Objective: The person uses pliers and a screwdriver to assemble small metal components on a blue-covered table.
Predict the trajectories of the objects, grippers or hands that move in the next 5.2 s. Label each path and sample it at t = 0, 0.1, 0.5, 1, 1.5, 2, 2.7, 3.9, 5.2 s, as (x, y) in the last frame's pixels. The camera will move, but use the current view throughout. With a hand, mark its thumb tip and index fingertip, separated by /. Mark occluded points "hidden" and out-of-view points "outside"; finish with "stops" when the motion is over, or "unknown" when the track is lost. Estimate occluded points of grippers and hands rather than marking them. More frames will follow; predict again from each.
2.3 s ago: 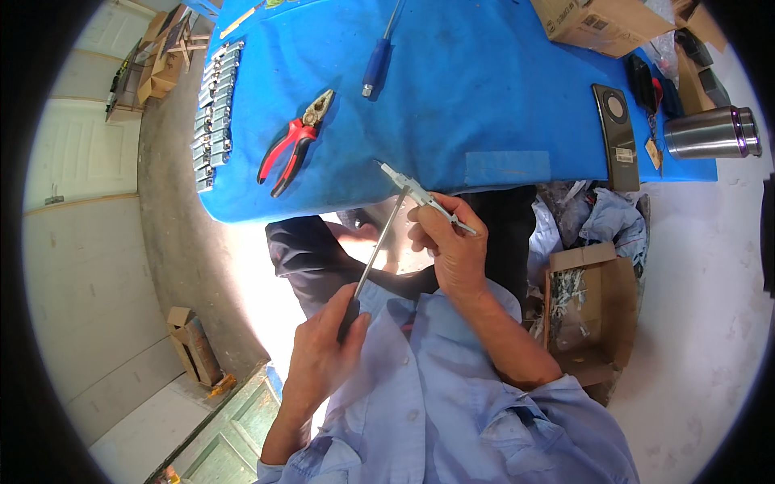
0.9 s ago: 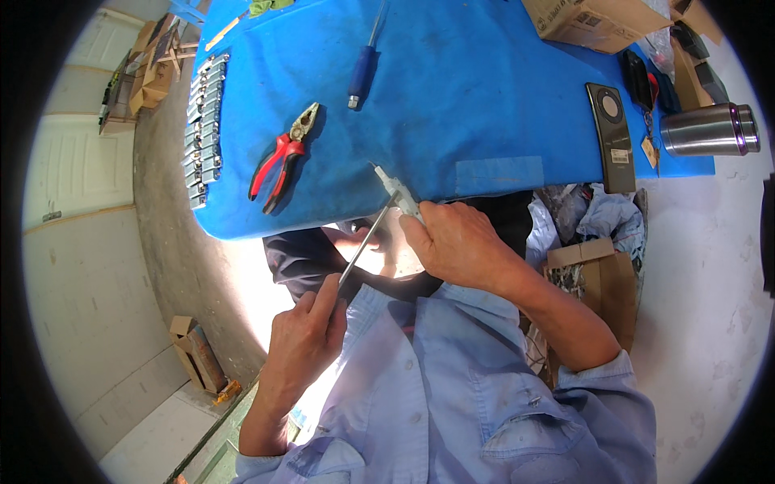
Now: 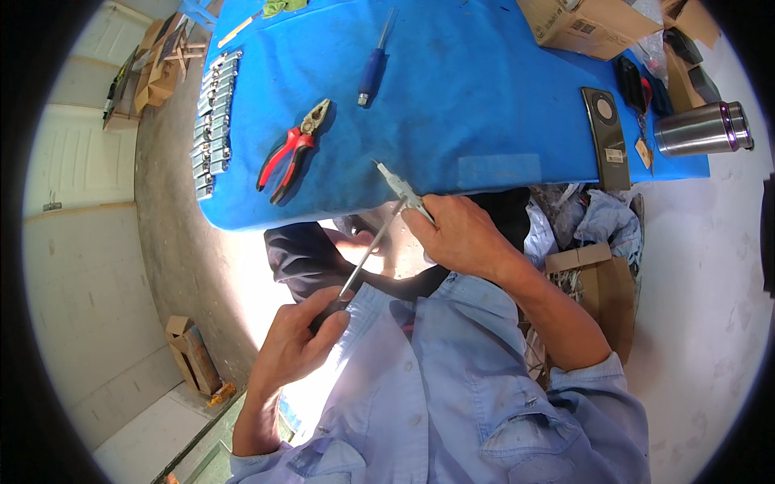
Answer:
green-handled screwdriver: (348, 284) (351, 285) (357, 281) (332, 275) (318, 243) (291, 224) (342, 128) (334, 146) (334, 146)
small silver metal component: (408, 196) (408, 195) (406, 198) (401, 198) (401, 191) (434, 185) (446, 213) (382, 254) (397, 269)
thin grey plastic lever strip: hidden hidden hidden hidden hidden hidden hidden (407, 259) (399, 241)
left hand: (343, 316)/(345, 300) (346, 312)/(352, 298) (353, 308)/(361, 301) (330, 305)/(328, 291) (289, 279)/(286, 265) (293, 255)/(287, 235) (344, 167)/(327, 141) (306, 239)/(334, 234) (377, 291)/(381, 297)
right hand: (409, 213)/(428, 231) (408, 211)/(428, 232) (408, 214)/(424, 231) (408, 222)/(431, 219) (407, 212)/(434, 212) (426, 211)/(433, 229) (433, 247)/(440, 255) (399, 270)/(391, 243) (385, 287)/(393, 283)

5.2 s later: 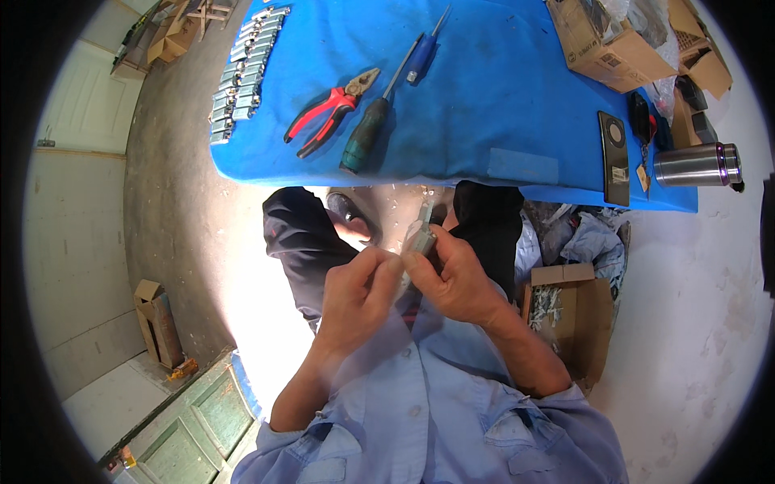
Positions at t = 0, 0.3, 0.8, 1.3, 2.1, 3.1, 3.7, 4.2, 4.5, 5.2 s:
small silver metal component: (419, 242) (414, 255) (435, 237) (451, 235) (479, 238) (501, 241) (472, 256) (443, 261) (436, 259) (444, 237)
white plastic housing piece: hidden hidden (397, 265) (414, 259) (447, 246) (471, 245) (439, 261) (425, 262) (419, 260) (393, 238)
thin grey plastic lever strip: (425, 214) (415, 216) (398, 219) (383, 215) (332, 138) hidden hidden hidden hidden hidden
left hand: (397, 261)/(397, 270) (380, 252)/(381, 267) (379, 239)/(383, 248) (376, 248)/(375, 243) (331, 176)/(330, 163) (458, 274)/(462, 237) (437, 275)/(441, 251) (418, 270)/(424, 244) (410, 267)/(415, 245) (393, 249)/(390, 248)
right hand: (406, 258)/(411, 257) (402, 275)/(405, 264) (436, 245)/(417, 234) (456, 241)/(437, 224) (471, 249)/(466, 230) (496, 247)/(490, 231) (466, 269)/(464, 247) (445, 271)/(451, 256) (432, 271)/(447, 256) (432, 246)/(434, 233)

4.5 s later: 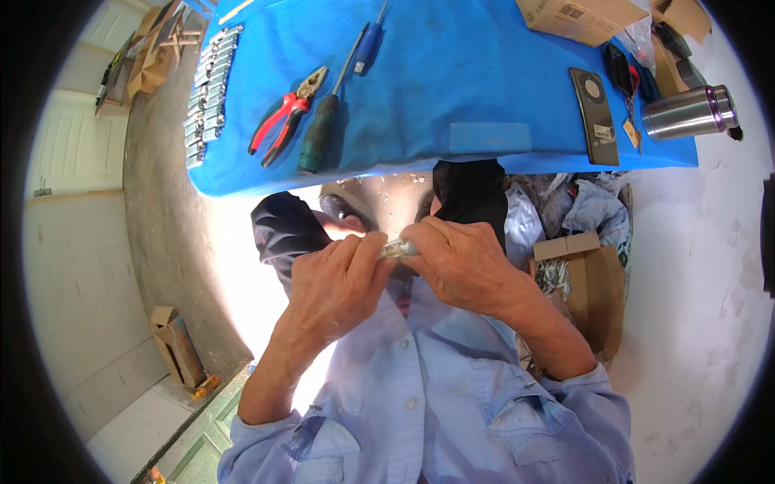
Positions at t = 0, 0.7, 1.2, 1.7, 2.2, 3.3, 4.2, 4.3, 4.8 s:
small silver metal component: (407, 248) (410, 224) (413, 223) (413, 228) (407, 234) stops
white plastic housing piece: (389, 250) (362, 232) (372, 233) (371, 227) (364, 225) stops
left hand: (383, 259)/(382, 236) (363, 243)/(362, 243) (381, 243)/(375, 228) (387, 235)/(376, 224) (378, 232)/(369, 224) stops
right hand: (404, 260)/(418, 243) (397, 235)/(401, 221) (408, 237)/(395, 223) (401, 243)/(396, 217) (393, 249)/(387, 219) (392, 251)/(382, 222) (399, 251)/(392, 219) stops

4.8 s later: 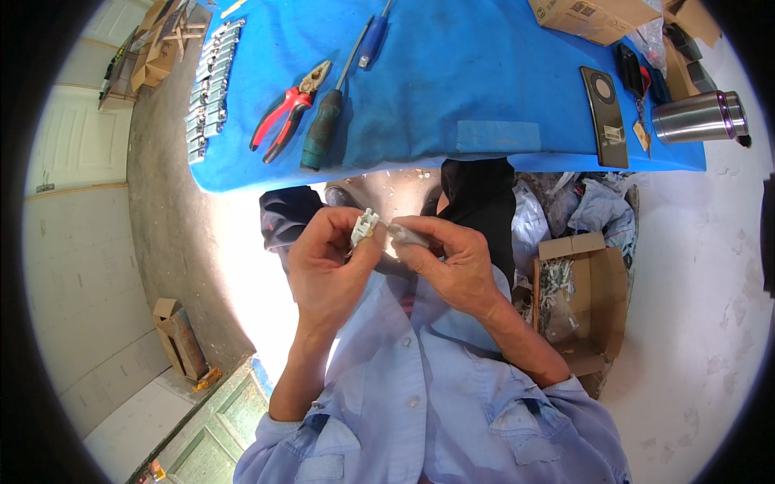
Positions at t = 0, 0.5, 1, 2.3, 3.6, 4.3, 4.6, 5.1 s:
small silver metal component: (408, 237) (415, 244) (424, 256) (570, 225) (559, 228) (488, 212) (472, 209) (455, 216)
white plastic housing piece: (364, 226) (374, 241) (371, 245) (470, 202) hidden hidden hidden hidden
left hand: (379, 229)/(369, 223) (385, 248)/(373, 230) (386, 253)/(373, 236) (475, 220)/(471, 208) (551, 225)/(541, 220) (475, 215)/(465, 209) (448, 207)/(447, 206) (439, 225)/(430, 220)
right hand: (403, 252)/(396, 222) (400, 253)/(413, 234) (408, 252)/(421, 241) (582, 231)/(568, 212) (571, 229)/(565, 224) (504, 208)/(495, 205) (492, 201)/(481, 202) (468, 210)/(459, 205)

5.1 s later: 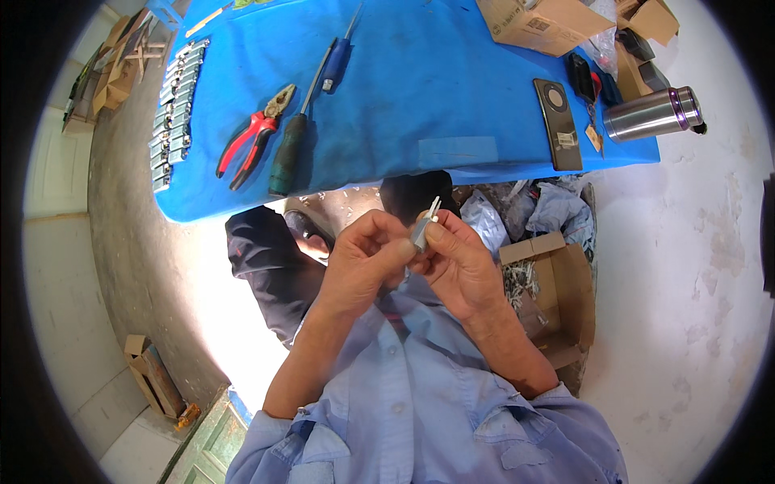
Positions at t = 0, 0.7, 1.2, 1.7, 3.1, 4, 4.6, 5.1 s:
green-handled screwdriver: (295, 128) (295, 128) (295, 128) (295, 128) (297, 132) (556, 57) (484, 43) (455, 41)
small silver metal component: (423, 231) (407, 210) (404, 189) (389, 158) (375, 155) (375, 153) (380, 158) (382, 151)
left hand: (408, 241)/(398, 237) (362, 248)/(365, 242) (334, 251)/(336, 247) (310, 241)/(307, 237) (307, 178)/(282, 151) (331, 206)/(313, 178) (365, 175)/(362, 151) (367, 172)/(363, 154)
right hand: (435, 224)/(425, 221) (407, 223)/(408, 197) (408, 201)/(410, 179) (395, 166)/(391, 149) (393, 155)/(394, 136) (486, 34)/(483, 45) (418, 29)/(424, 39) (387, 40)/(398, 54)

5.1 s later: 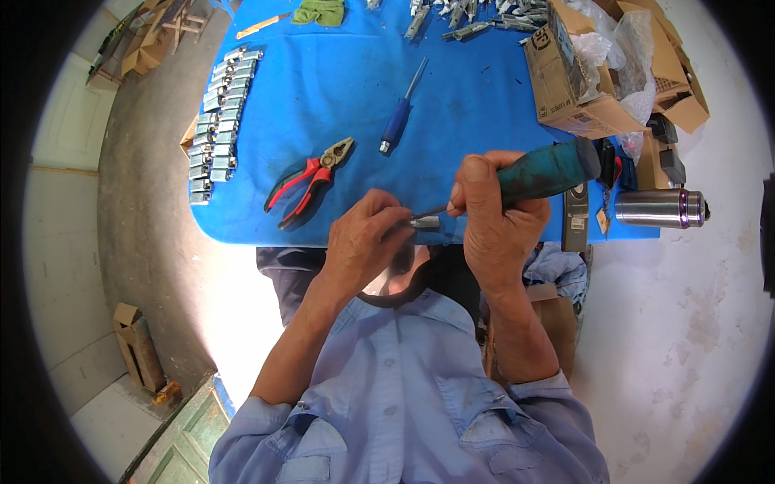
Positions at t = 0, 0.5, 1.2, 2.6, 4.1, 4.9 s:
green-handled screwdriver: (521, 179) (510, 197) (507, 198) (456, 143) (456, 137) (446, 128)
right hand: (466, 162)/(470, 174) (444, 182)/(457, 186) (443, 183)/(459, 187) (401, 135)/(415, 150) (414, 119)/(421, 134) (400, 112)/(408, 133)

